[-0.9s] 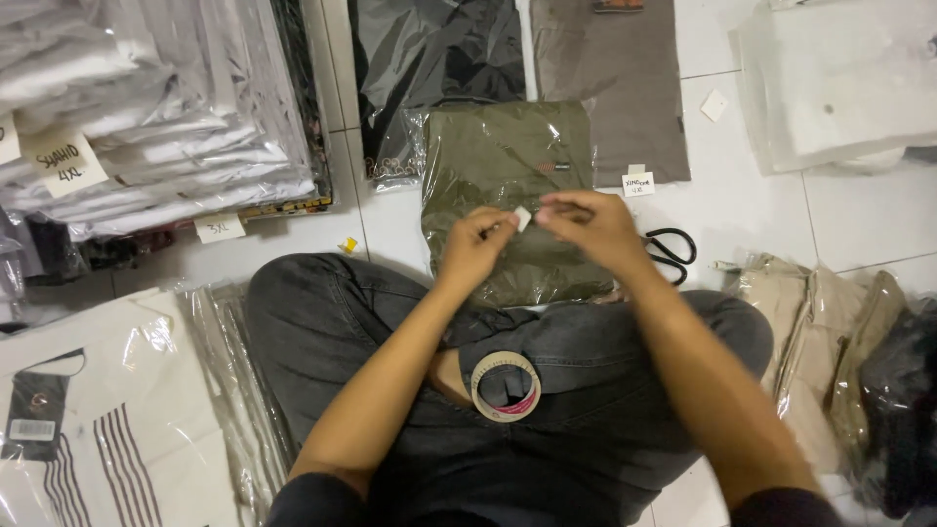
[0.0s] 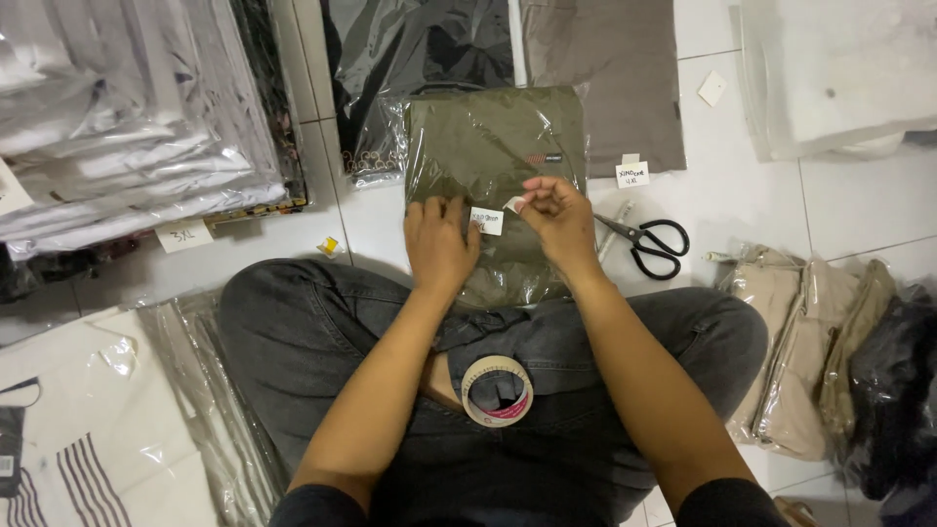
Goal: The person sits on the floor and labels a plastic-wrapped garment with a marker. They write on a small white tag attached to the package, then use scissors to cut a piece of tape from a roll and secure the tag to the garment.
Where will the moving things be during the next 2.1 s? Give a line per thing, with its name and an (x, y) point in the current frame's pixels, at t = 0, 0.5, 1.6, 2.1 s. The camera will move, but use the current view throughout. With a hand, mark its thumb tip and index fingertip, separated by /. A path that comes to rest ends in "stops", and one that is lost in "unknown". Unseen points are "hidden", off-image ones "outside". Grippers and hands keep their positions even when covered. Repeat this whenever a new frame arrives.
small white handwritten tag: (486, 221) (492, 220) (515, 227) (516, 228)
left hand: (474, 226)/(459, 200) (492, 232)/(467, 224) (499, 239)/(500, 212) (500, 240)/(503, 213)

